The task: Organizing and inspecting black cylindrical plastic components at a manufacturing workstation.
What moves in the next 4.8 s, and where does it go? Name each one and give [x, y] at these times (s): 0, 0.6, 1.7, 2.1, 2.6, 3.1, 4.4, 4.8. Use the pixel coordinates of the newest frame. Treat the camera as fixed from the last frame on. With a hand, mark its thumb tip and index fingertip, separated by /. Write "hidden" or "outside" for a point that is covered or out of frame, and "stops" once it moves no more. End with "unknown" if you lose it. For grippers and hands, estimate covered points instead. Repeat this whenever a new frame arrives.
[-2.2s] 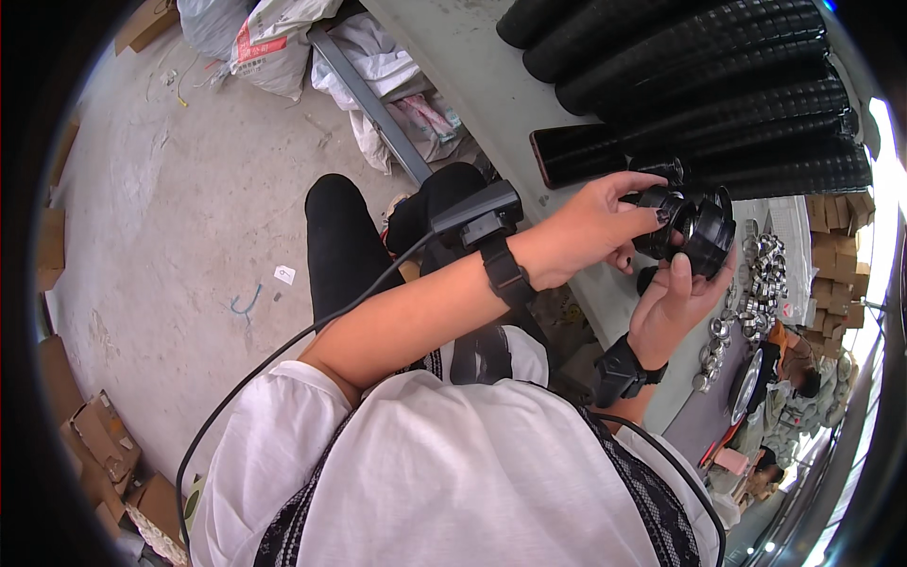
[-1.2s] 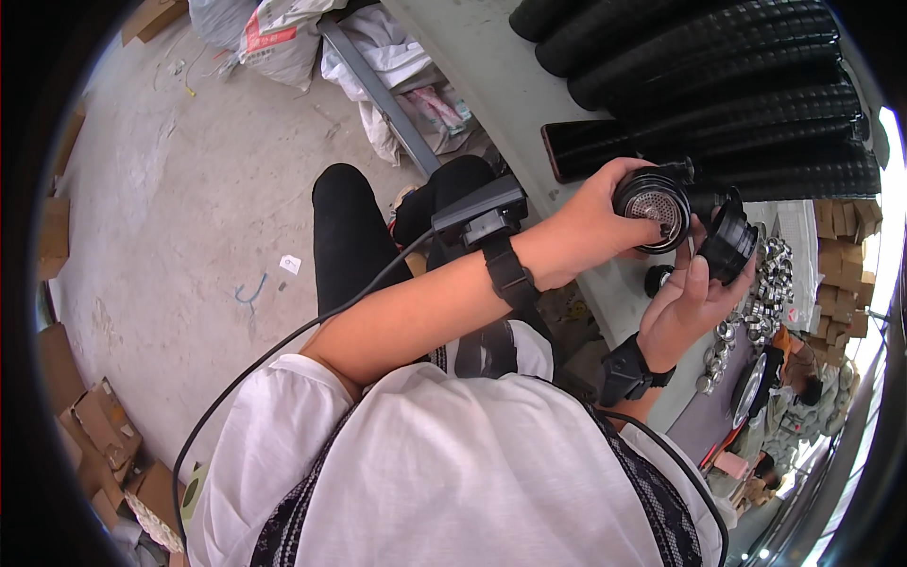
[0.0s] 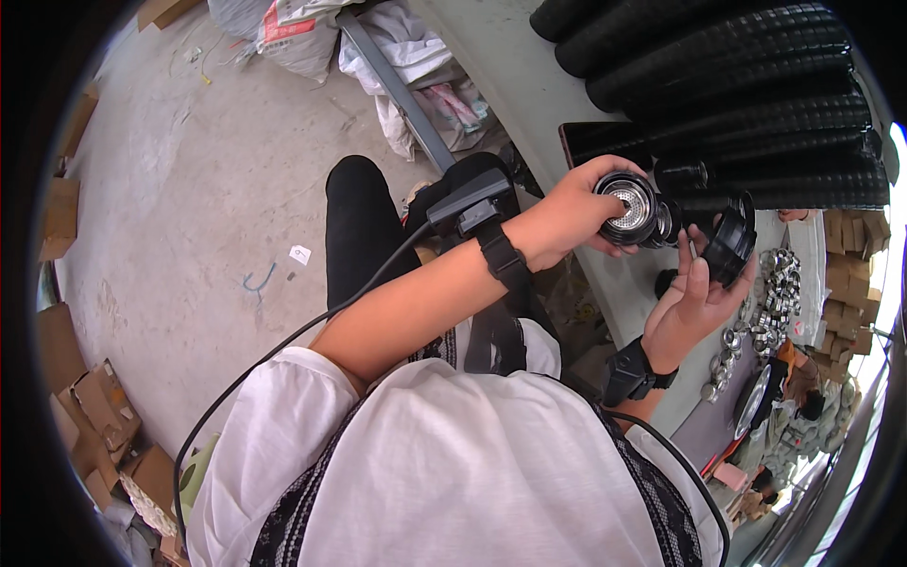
short stack of black strainer lids: [625, 208] [625, 214] [612, 193] [643, 228] [652, 223] stops
small bunch of nested black lids: [730, 241] hidden [654, 230] [671, 259] hidden hidden hidden hidden
black lid with metal strainer: [665, 283] [665, 283] [665, 283] [665, 283] [665, 283] [665, 283] [723, 256] [698, 230]
left hand: [626, 209]/[643, 182] [624, 213]/[639, 187] [618, 193]/[627, 175] [656, 232]/[648, 197] [628, 251]/[635, 177] stops

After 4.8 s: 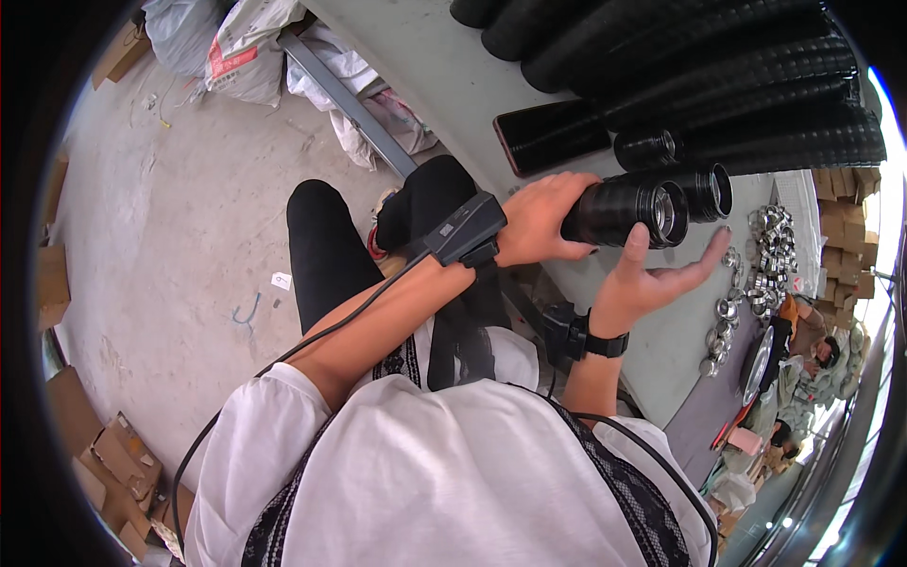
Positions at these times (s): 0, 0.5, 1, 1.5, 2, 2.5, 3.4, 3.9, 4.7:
short stack of black strainer lids: [618, 211] [622, 210] [618, 195] [619, 183] stops
black lid with metal strainer: [666, 213] [667, 211] [661, 192] [659, 179] stops
tall stack of black lids: [700, 194] [700, 194] [696, 189] [702, 195] [738, 159] [739, 152] [719, 138] [710, 133] [704, 137]
left hand: [588, 248]/[599, 184] [588, 246]/[598, 182] [588, 229]/[585, 165] [589, 220]/[580, 157] stops
right hand: [635, 224]/[707, 220] [696, 231]/[738, 229] [606, 219]/[646, 201] [612, 212]/[646, 196] [677, 167]/[708, 164] [676, 173]/[704, 169] [668, 141]/[706, 152] [654, 146]/[703, 154] [668, 203]/[696, 203]

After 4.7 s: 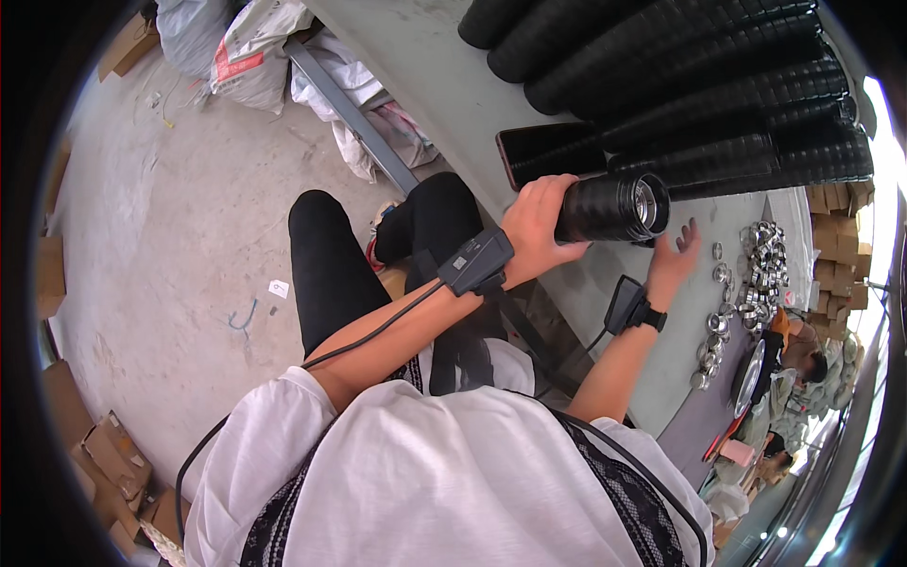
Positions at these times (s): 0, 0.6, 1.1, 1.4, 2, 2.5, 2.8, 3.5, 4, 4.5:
short stack of black strainer lids: [611, 207] [610, 205] [612, 206] [611, 210] [614, 210] [611, 213] [612, 213] [624, 219] [588, 204] [586, 217]
black lid with metal strainer: [649, 204] [647, 202] [648, 202] [648, 207] [650, 210] [649, 210] [651, 211] [652, 220] [599, 192] [833, 214]
black lid with metal strainer: hidden [656, 234] [650, 251] [683, 248] [779, 142] [780, 147] [780, 147] hidden hidden hidden
right hand: [661, 222]/[688, 221] [636, 219]/[654, 213] [669, 245]/[677, 243] [670, 236]/[704, 235] [757, 130]/[795, 125] [771, 167]/[794, 156] [586, 239]/[665, 186] [581, 235]/[626, 208] [557, 230]/[621, 203] [782, 205]/[803, 201]

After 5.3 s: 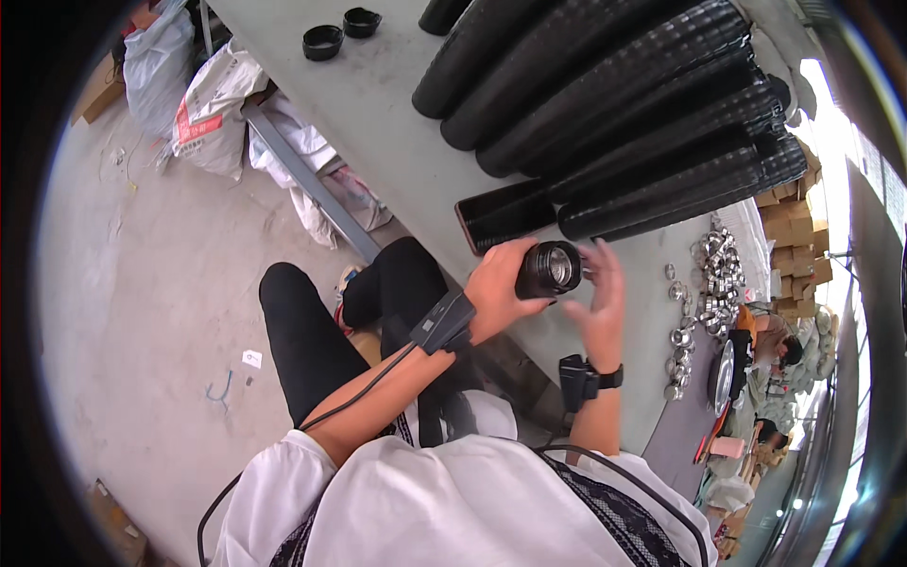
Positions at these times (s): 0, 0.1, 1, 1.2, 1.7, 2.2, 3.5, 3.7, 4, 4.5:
short stack of black strainer lids: [547, 269] [547, 269] [530, 276] [529, 277] [532, 277] [533, 280] [596, 267] [598, 256] stops
black round lid: hidden hidden hidden hidden hidden hidden hidden [641, 222] [641, 222] [624, 211]
left hand: [544, 301]/[533, 242] [537, 296]/[530, 241] [539, 298]/[531, 249] [536, 298]/[528, 252] [539, 298]/[532, 253] [531, 304]/[530, 249] [514, 304]/[521, 263] [509, 302]/[517, 265] [498, 303]/[509, 269] [486, 300]/[502, 270]
right hand: [573, 287]/[609, 242] [525, 298]/[579, 246] [662, 252]/[698, 237] [771, 200]/[795, 198] [750, 151]/[785, 160] [593, 280]/[635, 236] [573, 274]/[617, 250] [578, 264]/[625, 247] [607, 271]/[628, 256] [615, 216]/[634, 202]

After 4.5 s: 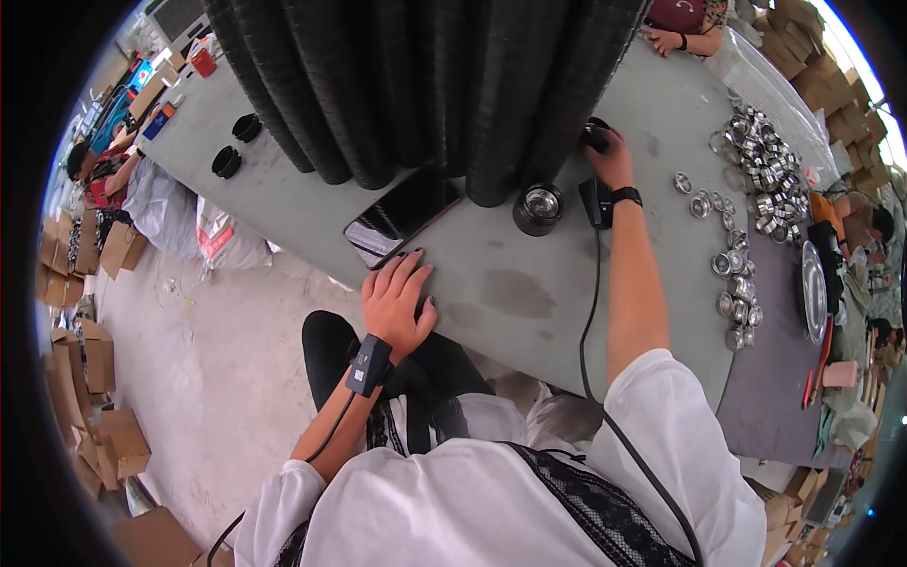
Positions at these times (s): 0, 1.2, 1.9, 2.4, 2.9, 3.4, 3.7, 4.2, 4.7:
short stack of black strainer lids: [539, 208] [583, 202] [581, 172] [594, 178] stops
black round lid: [595, 136] [593, 193] [589, 165] [604, 167] hidden hidden hidden hidden hidden
left hand: [424, 303]/[425, 268] [431, 303]/[428, 270] [423, 307]/[418, 277] [321, 353]/[299, 339] [360, 377]/[321, 360] [344, 395]/[319, 380] [217, 326]/[229, 324] unknown
right hand: [584, 147]/[600, 121] [568, 216]/[605, 182] [591, 186]/[622, 157] [608, 243]/[631, 224] [588, 281]/[607, 255] [586, 295]/[612, 269] [526, 303]/[535, 310] unknown

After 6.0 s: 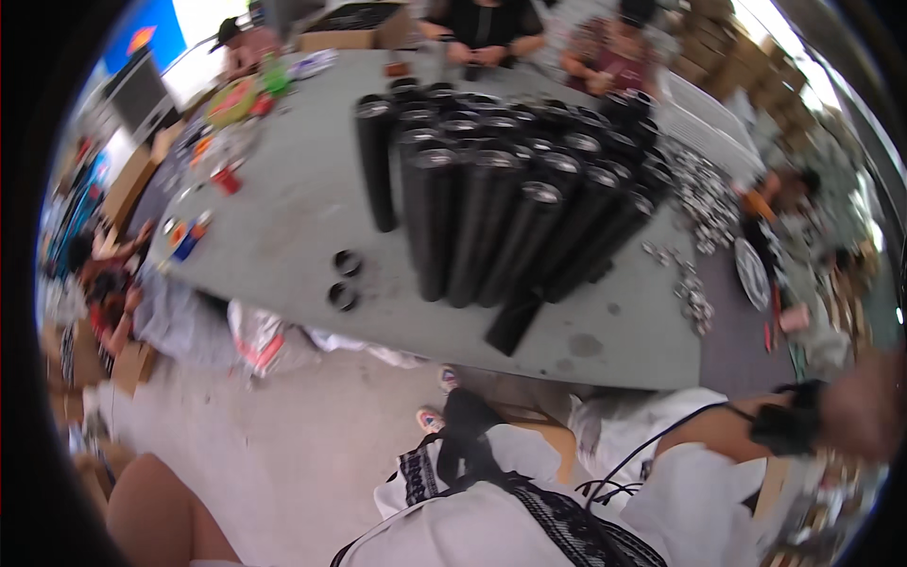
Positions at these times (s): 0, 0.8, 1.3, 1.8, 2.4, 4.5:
orange plastic stool: [550, 447] [521, 452] [504, 462] [511, 473] [529, 476] [546, 469]
left hand: [309, 546]/[271, 487] [234, 519]/[213, 472] unknown

